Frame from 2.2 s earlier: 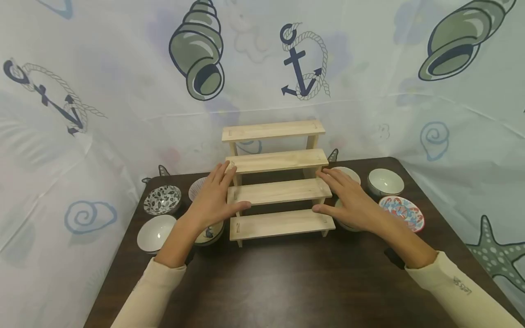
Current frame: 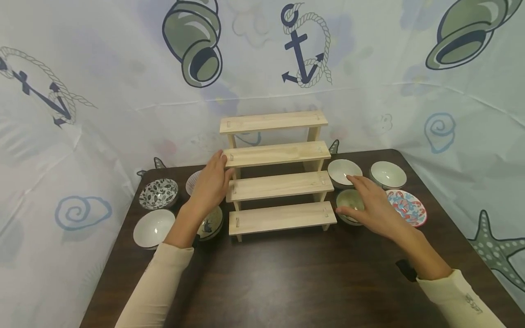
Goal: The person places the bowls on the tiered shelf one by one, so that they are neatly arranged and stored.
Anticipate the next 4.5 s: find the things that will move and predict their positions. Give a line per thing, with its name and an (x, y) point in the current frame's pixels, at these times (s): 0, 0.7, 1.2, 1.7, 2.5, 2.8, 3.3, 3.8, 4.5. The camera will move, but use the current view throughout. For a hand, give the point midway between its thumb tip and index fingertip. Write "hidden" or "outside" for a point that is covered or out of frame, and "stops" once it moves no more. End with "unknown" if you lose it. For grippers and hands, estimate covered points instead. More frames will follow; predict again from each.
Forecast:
right hand: (335, 193) (338, 198) (341, 201) (341, 204) (342, 205) (343, 204) (346, 200) (347, 198) (343, 195)

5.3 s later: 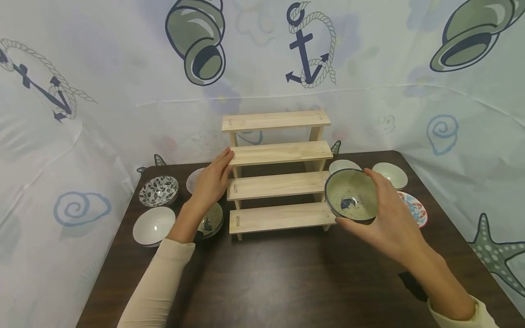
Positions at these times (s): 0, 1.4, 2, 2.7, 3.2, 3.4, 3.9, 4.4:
olive green bowl with dark rim: (352, 196) (327, 199) (312, 188) (298, 177) (286, 170) (283, 164) (276, 157) (267, 152)
right hand: (343, 193) (317, 199) (301, 186) (287, 175) (275, 167) (273, 161) (266, 154) (257, 148)

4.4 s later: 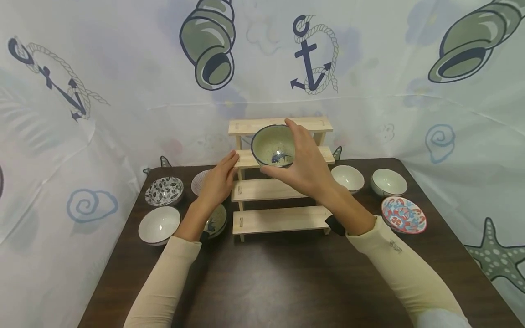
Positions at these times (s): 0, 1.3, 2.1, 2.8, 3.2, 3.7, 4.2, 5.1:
olive green bowl with dark rim: (275, 148) (262, 126) (255, 118) (252, 111) (253, 107) (251, 106) (252, 108) (255, 108)
right hand: (266, 144) (255, 122) (248, 113) (245, 104) (245, 101) (242, 99) (243, 99) (246, 100)

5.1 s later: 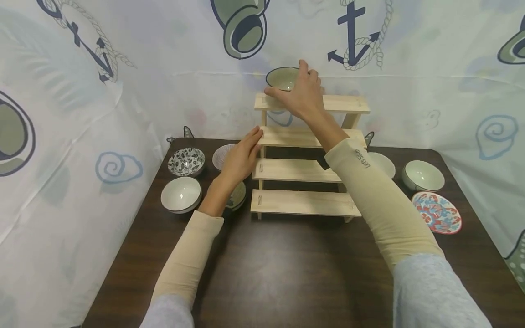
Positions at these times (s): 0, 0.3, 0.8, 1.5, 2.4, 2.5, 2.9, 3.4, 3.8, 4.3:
right hand: (276, 73) (280, 72) (288, 75) (301, 87) (331, 101) (334, 104) (349, 109) (365, 119) (377, 126) (393, 135)

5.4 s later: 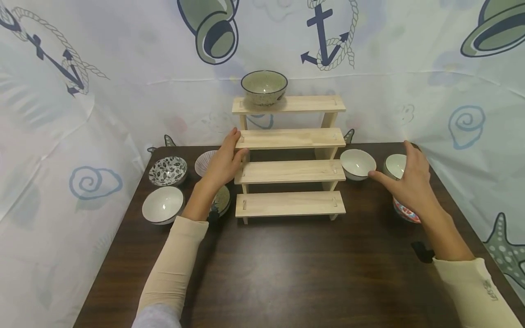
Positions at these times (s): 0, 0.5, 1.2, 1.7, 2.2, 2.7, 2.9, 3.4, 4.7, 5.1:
red and blue patterned bowl: (413, 206) (413, 206) (413, 206) (413, 206) (415, 202) (415, 200) (415, 201) (410, 201) (406, 194) (409, 195)
right hand: (382, 157) (386, 173) (391, 183) (397, 188) (401, 194) (403, 198) (403, 198) (401, 195) (383, 182) (376, 181)

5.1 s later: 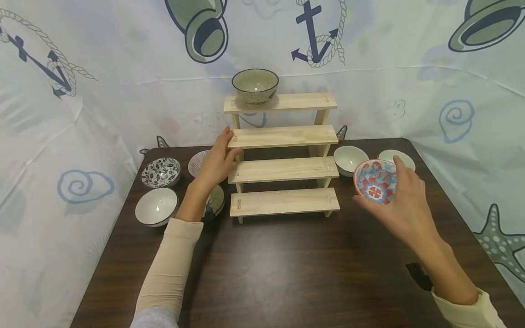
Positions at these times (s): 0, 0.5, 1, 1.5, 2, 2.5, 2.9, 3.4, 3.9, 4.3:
red and blue patterned bowl: (378, 182) (370, 178) (361, 175) (351, 169) (340, 159) (333, 148) (329, 143) (320, 133) (320, 126) (320, 123)
right hand: (368, 177) (361, 172) (350, 170) (339, 162) (330, 153) (323, 142) (318, 135) (310, 125) (310, 119) (311, 116)

